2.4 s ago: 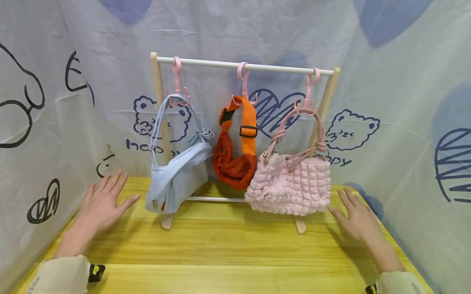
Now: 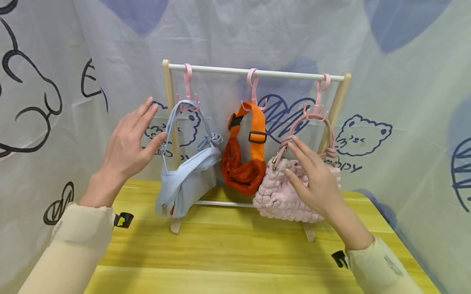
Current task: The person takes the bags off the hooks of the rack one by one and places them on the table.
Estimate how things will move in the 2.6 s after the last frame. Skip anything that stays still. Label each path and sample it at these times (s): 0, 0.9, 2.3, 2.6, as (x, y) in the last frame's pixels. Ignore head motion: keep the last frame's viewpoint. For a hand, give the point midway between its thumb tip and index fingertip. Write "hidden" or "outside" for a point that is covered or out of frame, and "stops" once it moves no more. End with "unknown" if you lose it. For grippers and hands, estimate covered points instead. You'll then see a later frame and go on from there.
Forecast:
left hand: (164, 121) (175, 85) (192, 73) (192, 73)
right hand: (284, 156) (247, 138) (213, 117) (208, 117)

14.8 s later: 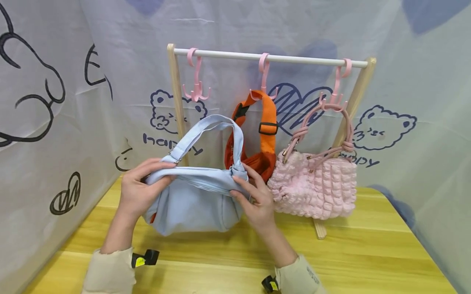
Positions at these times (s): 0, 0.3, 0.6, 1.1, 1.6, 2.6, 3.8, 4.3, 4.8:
light blue shoulder bag: (194, 197) (193, 200) (187, 207) (159, 218) (139, 223) (132, 224) (128, 229) stops
left hand: (175, 171) (174, 171) (167, 175) (141, 183) (127, 184) (129, 182) (130, 191) stops
right hand: (231, 184) (230, 185) (224, 189) (201, 196) (182, 199) (173, 197) (171, 203) stops

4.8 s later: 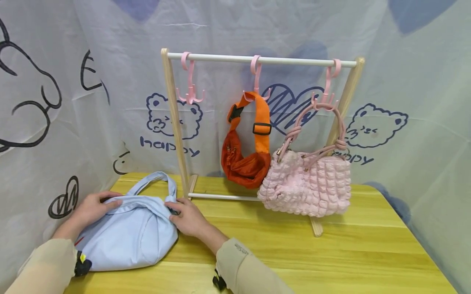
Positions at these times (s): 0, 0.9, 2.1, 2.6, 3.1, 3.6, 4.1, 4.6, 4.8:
light blue shoulder bag: (126, 232) (127, 231) (115, 229) stops
left hand: (126, 195) (144, 190) (195, 168) (214, 143) (223, 122) (232, 113) (236, 101) (241, 100) (243, 101)
right hand: (170, 206) (184, 199) (210, 182) (229, 168) (243, 140) (248, 113) (244, 91) (249, 71) (250, 69)

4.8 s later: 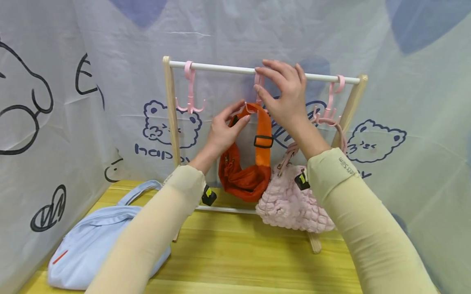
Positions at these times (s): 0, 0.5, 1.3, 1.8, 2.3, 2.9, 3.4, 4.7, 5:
orange waist bag: (244, 172) (242, 174) (240, 179) (238, 184) (238, 183) (237, 183) (236, 179) (235, 175) (235, 174)
left hand: (245, 111) (245, 114) (244, 118) (240, 120) (238, 119) (236, 117) (235, 112) (235, 105) (237, 104)

